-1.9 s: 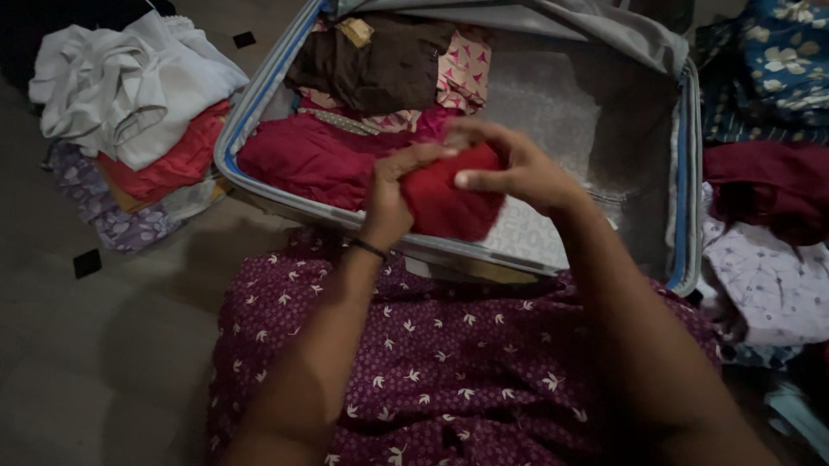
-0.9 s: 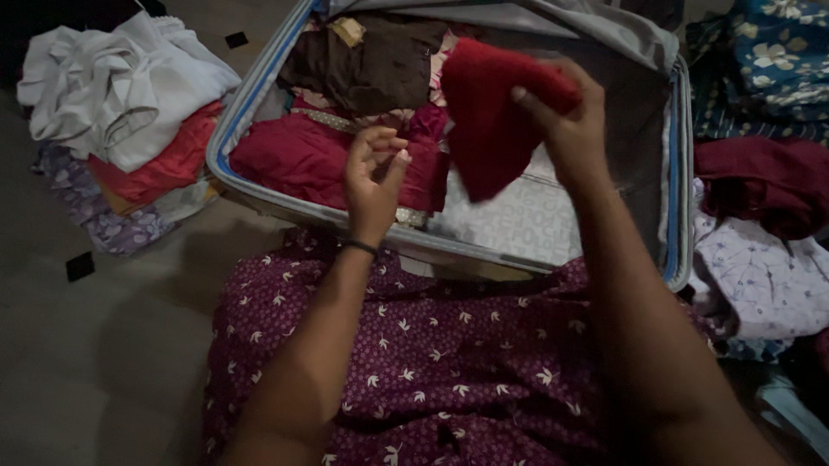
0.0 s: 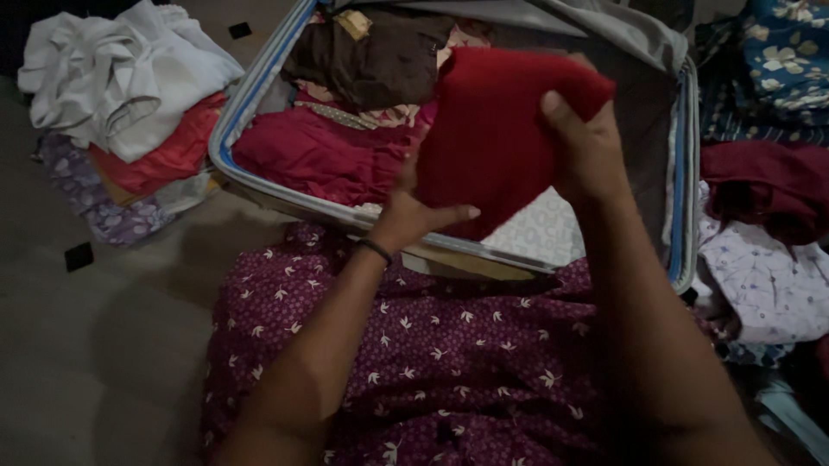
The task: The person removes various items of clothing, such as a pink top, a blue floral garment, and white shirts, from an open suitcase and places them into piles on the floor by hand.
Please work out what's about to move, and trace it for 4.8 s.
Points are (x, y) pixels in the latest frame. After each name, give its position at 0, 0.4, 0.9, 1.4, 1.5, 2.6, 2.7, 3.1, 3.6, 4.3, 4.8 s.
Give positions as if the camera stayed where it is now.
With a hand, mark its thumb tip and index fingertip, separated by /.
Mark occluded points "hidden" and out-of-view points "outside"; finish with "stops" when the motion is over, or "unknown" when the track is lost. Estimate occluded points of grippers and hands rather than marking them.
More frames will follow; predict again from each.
folded bright red cloth: (499, 136) (469, 184) (121, 222) (136, 278) stops
maroon garment: (334, 155) (334, 155) (334, 155) (334, 155) (334, 155) (356, 136) (376, 127) (385, 161) (380, 170) (388, 168) (395, 167)
left hand: (475, 215)/(433, 133) (451, 199)/(451, 153) (207, 188)/(181, 202) (263, 171)/(203, 176) (301, 155)/(236, 145) (299, 166)/(298, 171) (295, 169)/(296, 170) (293, 166)/(294, 168) (297, 164)/(295, 164) (368, 153)/(385, 154) (299, 156)/(304, 140)
right hand: (548, 94)/(546, 87) (537, 118)/(532, 114) (515, 131)/(523, 122) (489, 137)/(499, 122) (492, 133)/(496, 119) (456, 104)/(441, 94) (501, 92)/(478, 83) (504, 136)/(501, 138) (477, 153)/(500, 117) (442, 203)/(421, 192) (421, 185)/(421, 178)

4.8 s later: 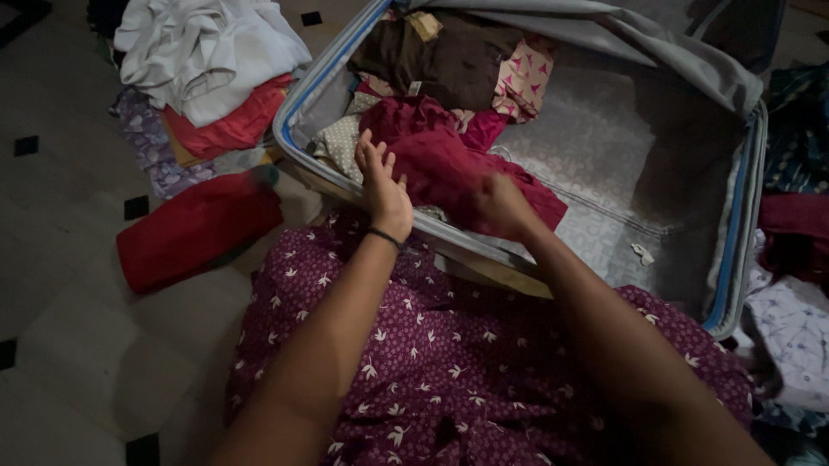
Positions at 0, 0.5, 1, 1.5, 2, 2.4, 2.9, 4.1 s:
maroon garment: (453, 168) (480, 169) (472, 161) (482, 168) (475, 160) (482, 161) (478, 149) (471, 222)
left hand: (363, 145)/(367, 131) (366, 145)/(366, 131) (366, 145)/(368, 130) (366, 144)/(368, 131) (364, 145)/(367, 131) (345, 149)/(339, 145) (366, 156)/(356, 144) (355, 157)/(416, 141)
right hand: (469, 190)/(469, 184) (581, 149)/(601, 134) (473, 224)/(466, 201) (552, 163)/(564, 148) (472, 227)/(468, 193) (432, 181)/(431, 155) (483, 103)/(462, 101) (505, 222)/(511, 164)

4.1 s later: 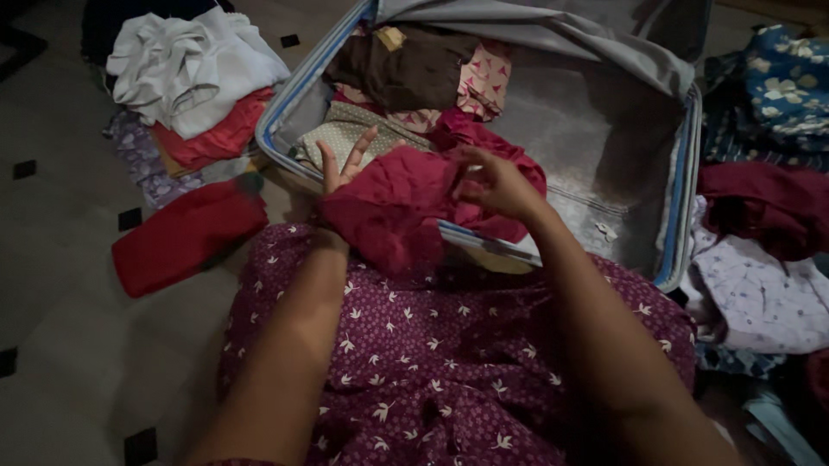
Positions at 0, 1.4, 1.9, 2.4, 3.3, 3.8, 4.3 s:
maroon garment: (427, 201) (438, 183) (457, 181) (446, 183) (464, 188) (392, 138) (402, 168)
left hand: (317, 144)/(374, 130) (391, 177)/(402, 136) (393, 167)/(399, 128) (397, 172)/(397, 143) (439, 197)/(437, 168) (282, 32)/(334, 22) (322, 84)/(359, 76)
right hand: (459, 201)/(461, 148) (477, 141)/(469, 120) (406, 197)/(423, 185) (464, 156)/(471, 165) (433, 180)/(435, 168) (467, 148)/(478, 102) (425, 178)/(423, 172)

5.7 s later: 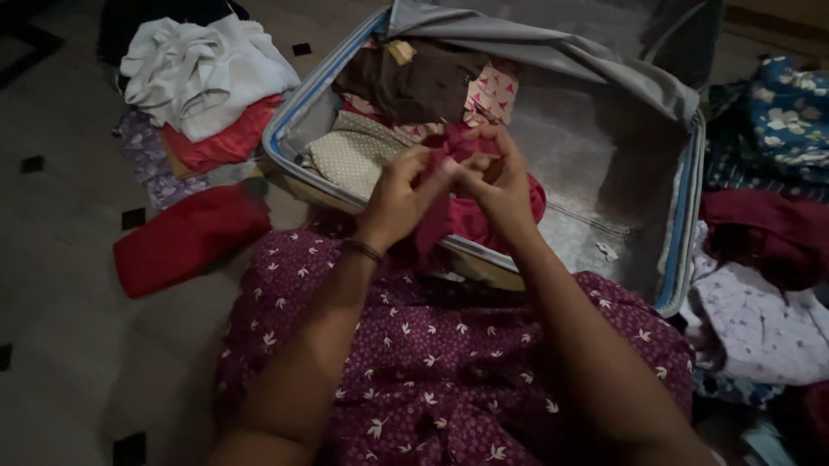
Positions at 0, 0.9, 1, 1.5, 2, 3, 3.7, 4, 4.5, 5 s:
maroon garment: (460, 194) (394, 168) (396, 163) (424, 186) (457, 129) (498, 156) (400, 134) (364, 48) (441, 91) (576, 126)
left hand: (454, 163)/(453, 162) (303, 96)/(254, 8) (318, 98)/(270, 11) (372, 141)/(345, 27) (500, 209)/(472, 153) (453, 185)/(463, 190) (464, 179)/(441, 118) (280, 18)/outside (321, 51)/(374, 20) (462, 111)/(474, 107)
right hand: (455, 167)/(468, 136) (442, 191)/(438, 158) (465, 169)/(448, 155) (425, 183)/(431, 160) (443, 127)/(441, 131) (577, 111)/(559, 101) (430, 221)/(407, 160) (570, 101)/(592, 50) (445, 183)/(540, 76) (643, 106)/(649, 81)

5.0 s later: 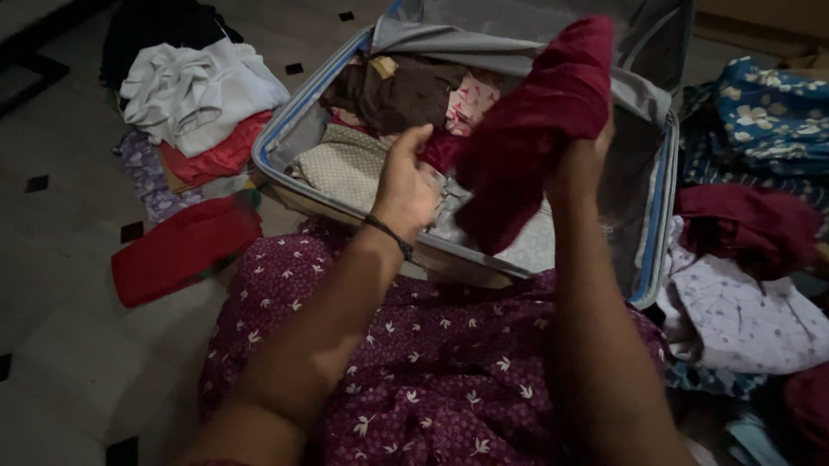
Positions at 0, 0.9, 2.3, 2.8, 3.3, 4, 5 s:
maroon garment: (538, 129) (385, 165) (172, 254) stops
cream dotted cloth: (347, 168) (347, 168) (347, 168) (347, 168) (347, 168) (347, 168) (380, 185)
left hand: (428, 120)/(445, 117) (310, 156)/(344, 137) (289, 180)/(224, 192) (343, 194)/(283, 171) (335, 202)/(296, 173) (348, 197)/(285, 171) (340, 161)/(316, 149)
right hand: (595, 107)/(602, 85) (466, 152)/(487, 95) (385, 245)/(353, 201) (390, 253)/(356, 210) (385, 259)/(355, 218) (381, 235)/(382, 192) (400, 254)/(389, 222)

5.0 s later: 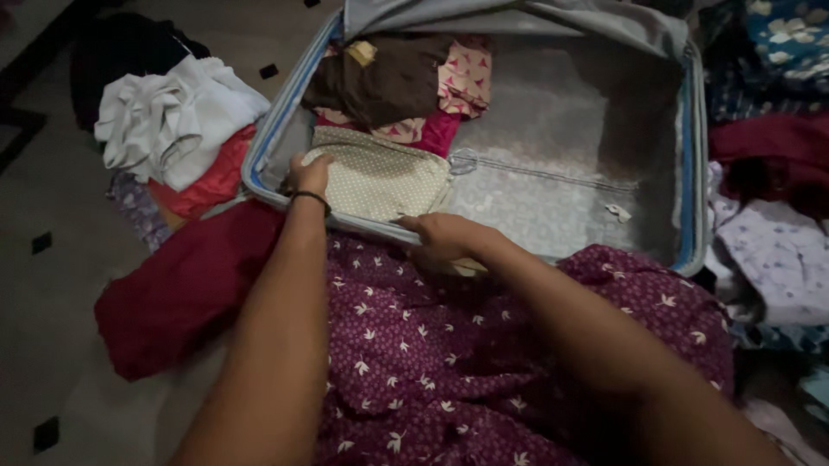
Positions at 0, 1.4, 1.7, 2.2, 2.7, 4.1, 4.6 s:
cream dotted cloth: (380, 179) (431, 120) (391, 156) (220, 137) (201, 258) (188, 263) (188, 263)
left hand: (333, 160)/(306, 151) (403, 194)/(360, 142) (393, 178)/(387, 171) (176, 193)/(189, 167) (178, 296)/(168, 325) (337, 205)/(283, 174) (337, 204)/(317, 190)
right hand: (412, 256)/(395, 222) (476, 134)/(460, 112) (441, 151)/(402, 143) (454, 143)/(459, 120) (421, 169)/(433, 140) (409, 265)/(364, 221) (411, 260)/(369, 222)

